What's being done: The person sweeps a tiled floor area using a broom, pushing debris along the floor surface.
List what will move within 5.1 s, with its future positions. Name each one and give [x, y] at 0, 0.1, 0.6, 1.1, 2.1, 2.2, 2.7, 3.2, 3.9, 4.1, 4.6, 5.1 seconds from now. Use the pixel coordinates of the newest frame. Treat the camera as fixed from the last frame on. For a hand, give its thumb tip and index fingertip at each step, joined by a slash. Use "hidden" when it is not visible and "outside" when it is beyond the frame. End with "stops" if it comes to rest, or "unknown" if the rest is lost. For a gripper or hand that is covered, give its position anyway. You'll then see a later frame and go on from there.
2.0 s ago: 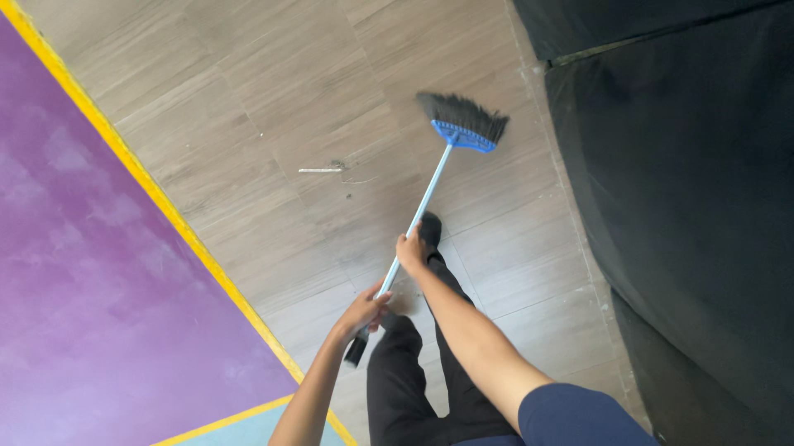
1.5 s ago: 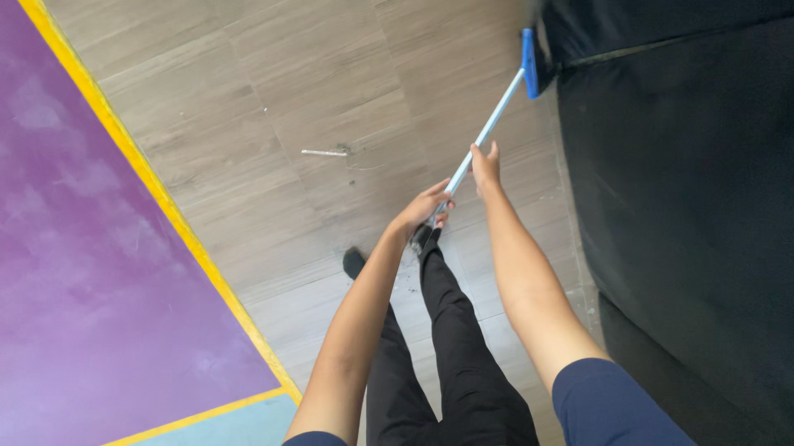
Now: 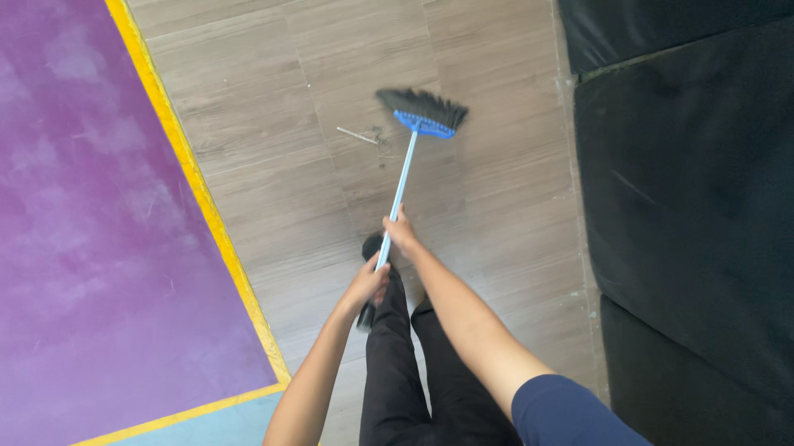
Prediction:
blue broom with black bristles: [399, 196] [397, 213] [406, 232] [409, 221] [332, 174] [301, 153] [164, 46] [196, 80] [133, 50] [184, 91] [351, 118] [438, 223]
left hand: [388, 268]/[389, 250] [382, 292]/[381, 273] [404, 313]/[398, 288] [420, 280]/[417, 265] [344, 189]/[345, 163] [316, 170]/[321, 144] [201, 72]/[208, 44] [248, 117]/[240, 105] [189, 84]/[179, 70] [225, 114]/[221, 104] [369, 136]/[373, 125] [441, 226]/[443, 220]
right hand: [383, 218]/[403, 200] [378, 242]/[399, 221] [392, 251]/[405, 228] [408, 245]/[419, 224] [348, 206]/[345, 183] [318, 187]/[315, 167] [177, 152]/[173, 106] [217, 164]/[227, 154] [154, 100]/[164, 99] [193, 122]/[206, 119] [370, 168]/[377, 172] [471, 291]/[478, 299]

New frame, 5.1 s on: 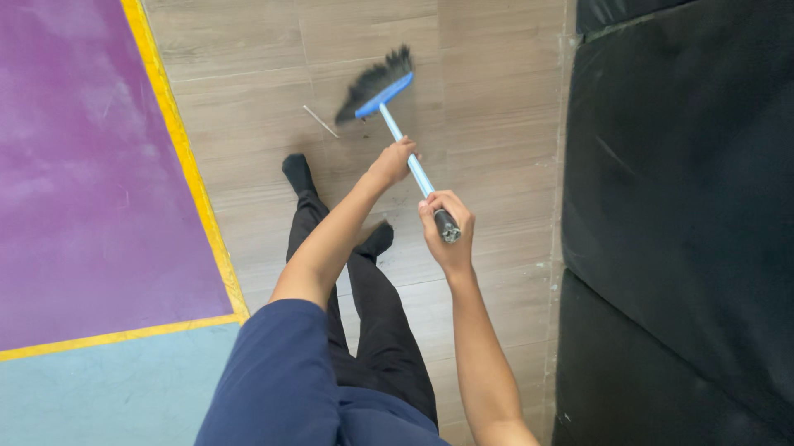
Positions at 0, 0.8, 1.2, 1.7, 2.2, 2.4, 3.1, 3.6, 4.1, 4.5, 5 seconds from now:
blue broom with black bristles: [404, 146] [341, 161] [386, 225] [349, 220] [371, 270] [382, 298] [202, 108] [235, 127] [155, 117] [241, 211] [220, 211]
thin white stick: [320, 120] hidden hidden hidden [360, 207] hidden hidden hidden [416, 255] stops
left hand: [411, 162]/[414, 156] [351, 160]/[346, 153] [403, 217]/[395, 215] [368, 209]/[365, 196] [389, 261]/[388, 257] [401, 287]/[396, 282] [243, 122]/[234, 105] [284, 137]/[273, 134] [215, 136]/[199, 131] [280, 209]/[270, 207] [252, 199]/[244, 198]
right hand: [422, 202]/[429, 213] [368, 231]/[377, 235] [395, 291]/[403, 298] [342, 319]/[351, 327] [369, 345]/[375, 355] [365, 356]/[371, 363] [222, 199]/[234, 199] [245, 186]/[256, 185] [175, 197]/[184, 196] [250, 277]/[260, 282] [229, 283]/[238, 281]

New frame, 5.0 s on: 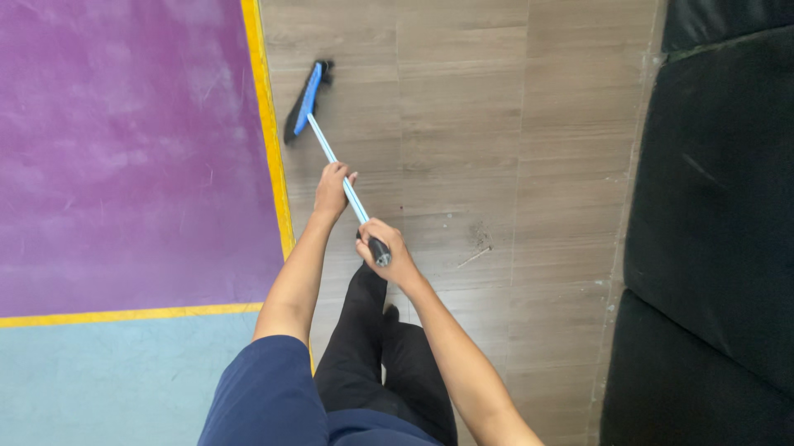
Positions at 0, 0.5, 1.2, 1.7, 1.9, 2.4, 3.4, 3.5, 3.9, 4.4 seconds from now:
blue broom with black bristles: [341, 175] [401, 156] [519, 221] [532, 298] [577, 322] [599, 95] [551, 144] [555, 139] [596, 57] [532, 179]
left hand: [357, 171]/[349, 170] [406, 148]/[394, 151] [508, 219]/[500, 217] [520, 288]/[511, 284] [526, 290]/[517, 279] [573, 144]/[569, 145] [557, 218]/[545, 206] [565, 216]/[552, 204] [595, 119]/[585, 106] [530, 243]/[524, 232]
right hand: [359, 240]/[368, 239] [424, 219]/[435, 223] [554, 286]/[568, 290] [558, 366]/[571, 372] [561, 375]/[572, 374] [599, 235]/[602, 209] [525, 178]/[527, 181] [530, 180]/[534, 181] [570, 86]/[578, 74] [514, 205]/[512, 197]

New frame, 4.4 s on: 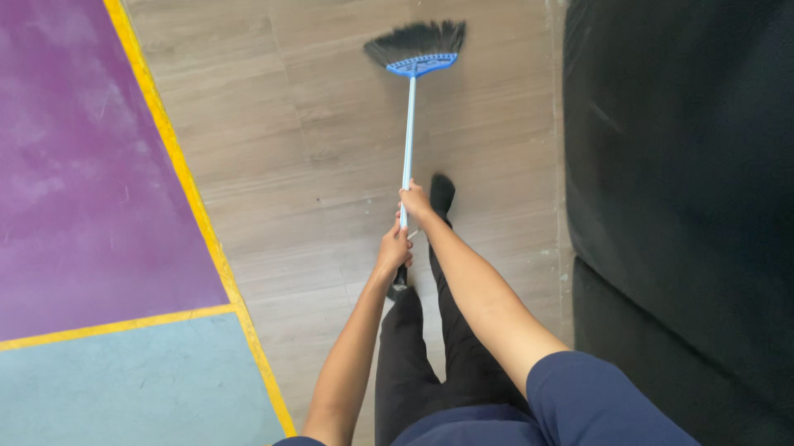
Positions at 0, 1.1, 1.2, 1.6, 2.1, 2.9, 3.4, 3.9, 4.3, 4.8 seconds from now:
blue broom with black bristles: [408, 157] [398, 227] [387, 254] [390, 256] [386, 272] [500, 106] [487, 124] [496, 131] [491, 137] [471, 173]
left hand: [404, 227]/[404, 216] [389, 300]/[386, 279] [378, 330]/[375, 308] [372, 345]/[370, 320] [377, 354]/[372, 333] [498, 173]/[482, 140] [479, 193]/[471, 164] [483, 211]/[476, 179] [479, 210]/[476, 177] [462, 259]/[452, 231]
right hand: [401, 188]/[401, 179] [385, 243]/[394, 232] [377, 271]/[386, 260] [374, 285]/[387, 269] [375, 281]/[388, 260] [480, 126]/[497, 107] [471, 143]/[486, 130] [476, 152]/[495, 138] [473, 153]/[488, 142] [447, 207]/[464, 190]

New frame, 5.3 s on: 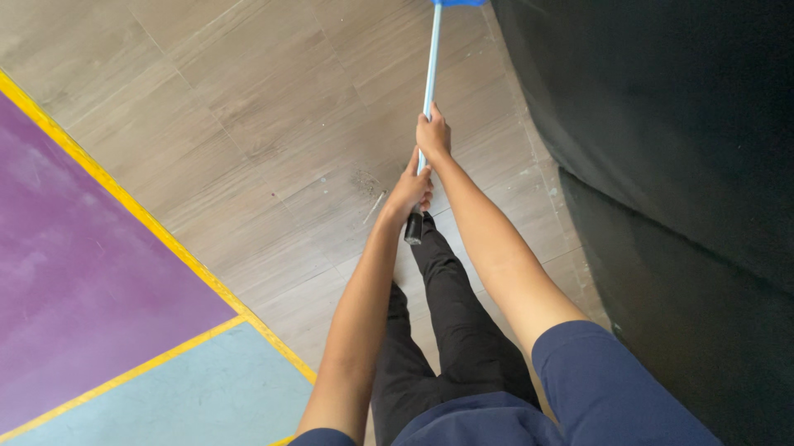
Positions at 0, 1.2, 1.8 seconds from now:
blue broom with black bristles: [429, 97] [336, 188] [369, 306]
left hand: [428, 168]/[418, 145] [340, 232]/[340, 214] [368, 389]/[363, 367]
right hand: [422, 115]/[427, 104] [345, 195]/[367, 170] [364, 324]/[366, 320]

